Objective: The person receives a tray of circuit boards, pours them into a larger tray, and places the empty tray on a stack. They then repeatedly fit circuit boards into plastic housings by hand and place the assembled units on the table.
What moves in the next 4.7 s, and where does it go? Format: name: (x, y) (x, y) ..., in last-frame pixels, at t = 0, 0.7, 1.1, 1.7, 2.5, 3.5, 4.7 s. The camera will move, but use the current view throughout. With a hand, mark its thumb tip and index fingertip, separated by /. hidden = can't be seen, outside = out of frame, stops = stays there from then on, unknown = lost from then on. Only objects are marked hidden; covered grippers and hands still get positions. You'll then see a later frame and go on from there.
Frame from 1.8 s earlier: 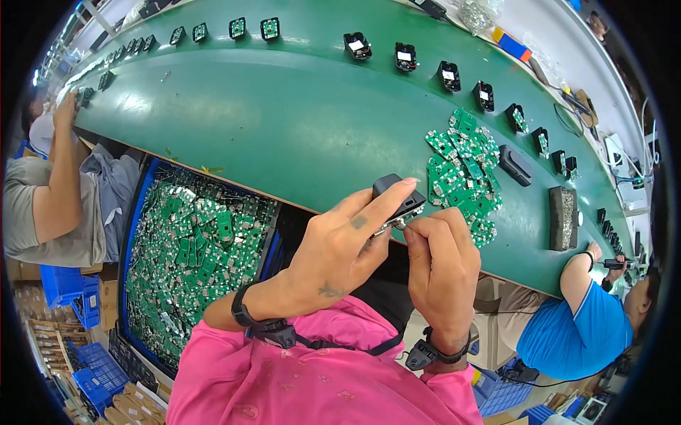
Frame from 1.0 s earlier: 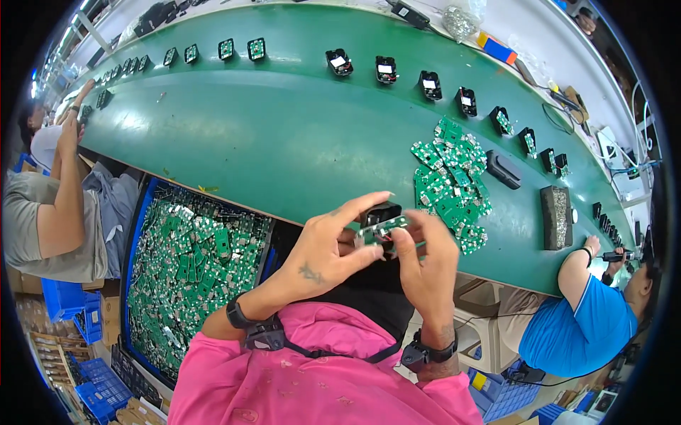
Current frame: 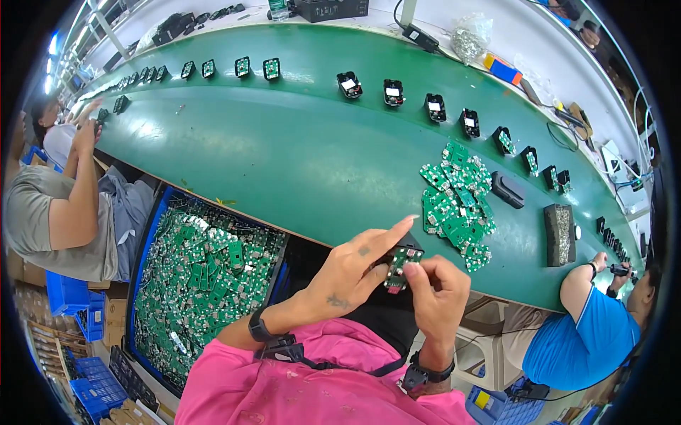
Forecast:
black plastic housing: (404, 258) (408, 246) (387, 212) (306, 76) (305, 71) stops
green circuit board: (402, 268) (407, 246) (387, 210) (306, 76) (305, 70) stops
black plastic housing: (349, 85) (349, 85) (349, 85) (349, 85) (377, 180) (381, 210) (411, 211)
green circuit board: hidden hidden hidden hidden (433, 188) (411, 232) (413, 233)
left hand: (384, 269)/(407, 227) (391, 243)/(398, 220) (375, 203)/(380, 186) (296, 72)/(290, 61) (369, 209)/(386, 163) (380, 236)/(391, 185) (394, 233)/(404, 180)
right hand: (402, 268)/(409, 277) (406, 243)/(410, 228) (390, 212)/(396, 194) (366, 223)/(373, 216) (428, 200)/(434, 187) (415, 237)/(415, 230) (407, 243)/(411, 243)

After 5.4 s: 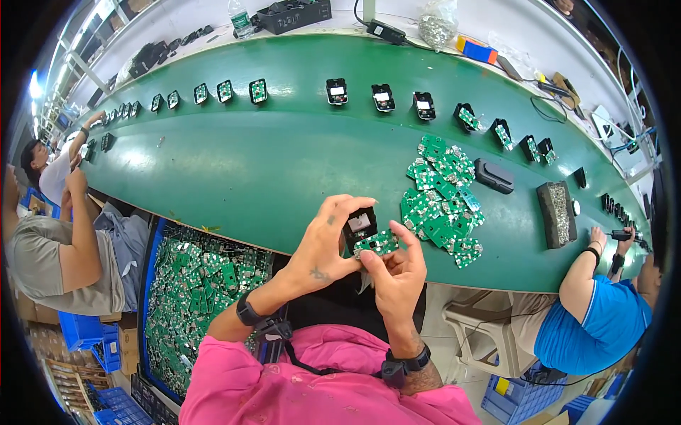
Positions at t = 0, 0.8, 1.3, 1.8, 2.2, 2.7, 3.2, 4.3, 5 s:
black plastic housing: (361, 228) (367, 237) (377, 246) (383, 242) (384, 238) (385, 235) (389, 235) (389, 233) (388, 250)
green circuit board: (376, 245) (373, 253) (369, 255) (383, 256) (386, 258) (387, 255) (392, 255) (392, 251) (380, 268)
left hand: (362, 255)/(370, 198) (364, 257)/(374, 217) (365, 261)/(378, 224) (373, 266)/(380, 224) (374, 270)/(378, 226) (373, 267)/(385, 222) (373, 268)/(389, 222) (375, 262)/(389, 220) (384, 282)/(388, 229)
right hand: (365, 253)/(388, 224) (362, 267)/(386, 236) (379, 263)/(380, 254) (392, 264)/(388, 257) (401, 264)/(403, 268) (395, 268)/(397, 267) (397, 268)/(400, 264) (396, 263)/(398, 261) (396, 271)/(394, 267)

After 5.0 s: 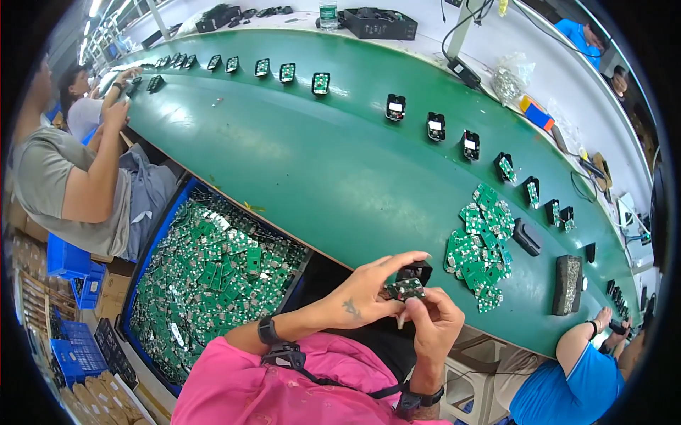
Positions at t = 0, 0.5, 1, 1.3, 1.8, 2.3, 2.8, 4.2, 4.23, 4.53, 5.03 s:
black plastic housing: (413, 275) (430, 291) (423, 289) (418, 281) (420, 282) (418, 283) (422, 273) (335, 93) stops
green circuit board: (404, 289) (419, 306) (417, 297) (416, 292) (420, 287) (417, 284) (421, 274) (335, 92) stops
black plastic housing: (395, 107) (395, 107) (395, 107) (395, 107) (395, 107) (395, 107) (395, 107) (421, 142) (424, 149) (454, 192) (475, 225)
green circuit board: hidden hidden hidden hidden hidden hidden hidden (478, 219) (474, 222) (447, 252) (437, 255)
left hand: (404, 303)/(422, 255) (411, 298)/(437, 269) (399, 294)/(434, 263) (405, 292)/(424, 259) (408, 293)/(425, 262) (414, 284)/(425, 260) (417, 272)/(426, 253) (403, 185)/(402, 145) (406, 196)/(405, 155) (422, 256)/(425, 200) (435, 289)/(442, 228)
right hand: (418, 295)/(417, 291) (428, 301)/(424, 313) (423, 296)/(424, 302) (423, 291)/(424, 299) (426, 287)/(427, 296) (425, 284)/(434, 278) (430, 272)/(437, 252) (479, 227)/(482, 221) (481, 230)/(480, 222) (460, 252)/(458, 240) (445, 259)/(459, 242)

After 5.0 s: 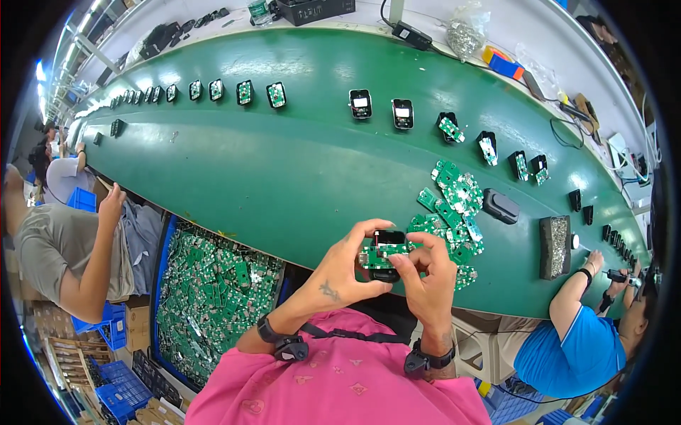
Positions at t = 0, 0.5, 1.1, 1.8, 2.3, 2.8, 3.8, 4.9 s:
black plastic housing: (387, 253) (389, 240) (376, 230) (373, 230) (370, 228) (372, 230) (384, 240) (384, 242)
left hand: (387, 286)/(388, 227) (384, 260)/(386, 222) (375, 253)/(375, 213) (374, 257)/(387, 214) (374, 259)/(384, 209) (378, 254)/(376, 211) (379, 254)/(385, 215) (377, 245)/(382, 219)
right hand: (394, 257)/(408, 237) (393, 249)/(402, 240) (390, 254)/(394, 254) (399, 260)/(399, 255) (396, 255)/(398, 251) (402, 240)/(406, 240) (396, 251)/(405, 262) (396, 240)/(400, 228)

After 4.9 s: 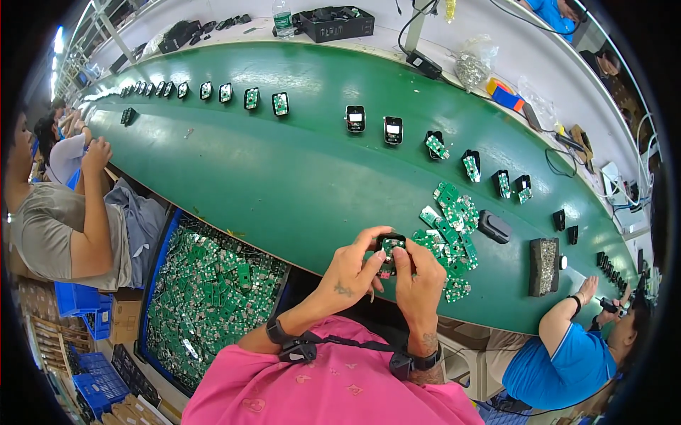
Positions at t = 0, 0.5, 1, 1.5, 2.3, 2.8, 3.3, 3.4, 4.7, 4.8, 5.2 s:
black plastic housing: (390, 251) (392, 254) (388, 250) (313, 127) (311, 101) stops
green circuit board: (389, 255) (391, 255) (387, 251) (313, 127) (311, 100) stops
black plastic housing: (355, 119) (355, 119) (355, 119) (355, 119) (360, 124) (373, 199) stops
green circuit board: hidden hidden hidden hidden (449, 200) (391, 246) (368, 216) (365, 215) (371, 222) stops
left hand: (381, 254)/(387, 232) (381, 255)/(388, 233) (378, 250)/(385, 232) (305, 127)/(307, 117) (356, 158)/(355, 122) (371, 259)/(378, 225) (342, 237)/(348, 233) (342, 238)/(348, 236) (345, 218)/(349, 211) (344, 218)/(347, 210) (364, 224)/(363, 216)
right hand: (399, 250)/(403, 241) (399, 248)/(402, 244) (394, 247)/(395, 228) (347, 246)/(357, 228) (447, 206)/(462, 193) (409, 240)/(408, 228) (381, 210)/(385, 222) (379, 207)/(384, 219) (383, 219)/(390, 226) stops

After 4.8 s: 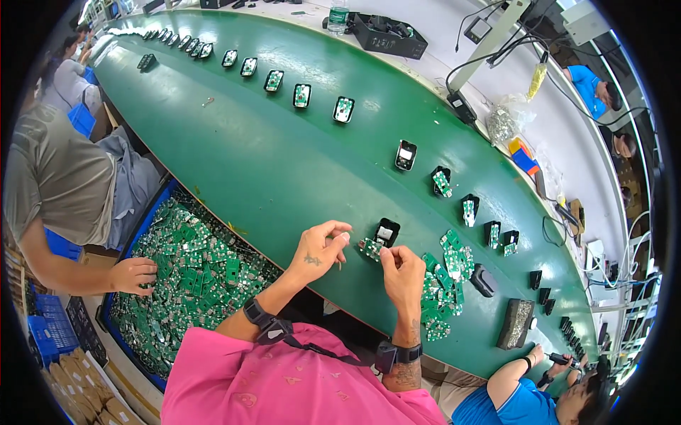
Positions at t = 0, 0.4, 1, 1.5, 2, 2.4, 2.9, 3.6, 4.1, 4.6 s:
black plastic housing: (386, 233) (386, 233) (386, 233) (394, 238) (405, 253) (418, 263) (430, 272) (437, 281) (403, 283) (409, 288)
green circuit board: (370, 249) (373, 247) (385, 235) (382, 240) (390, 253) (403, 263) (407, 273) (409, 280) (380, 280) (395, 289)
left hand: (346, 238)/(350, 230) (365, 250)/(366, 240) (375, 241)/(375, 229) (379, 242)/(390, 220) (387, 256)/(396, 225) (392, 269)/(401, 235) (392, 276)/(410, 243) (395, 285)/(420, 257) (375, 283)/(382, 252) (385, 269)/(395, 256)
right hand: (384, 249)/(388, 257) (387, 248)/(391, 258) (395, 236)/(398, 242) (396, 240)/(396, 246) (393, 261)/(390, 254) (409, 276)/(409, 274) (410, 285)/(412, 284) (410, 290)/(412, 290) (402, 285)/(401, 285) (408, 293)/(405, 293)

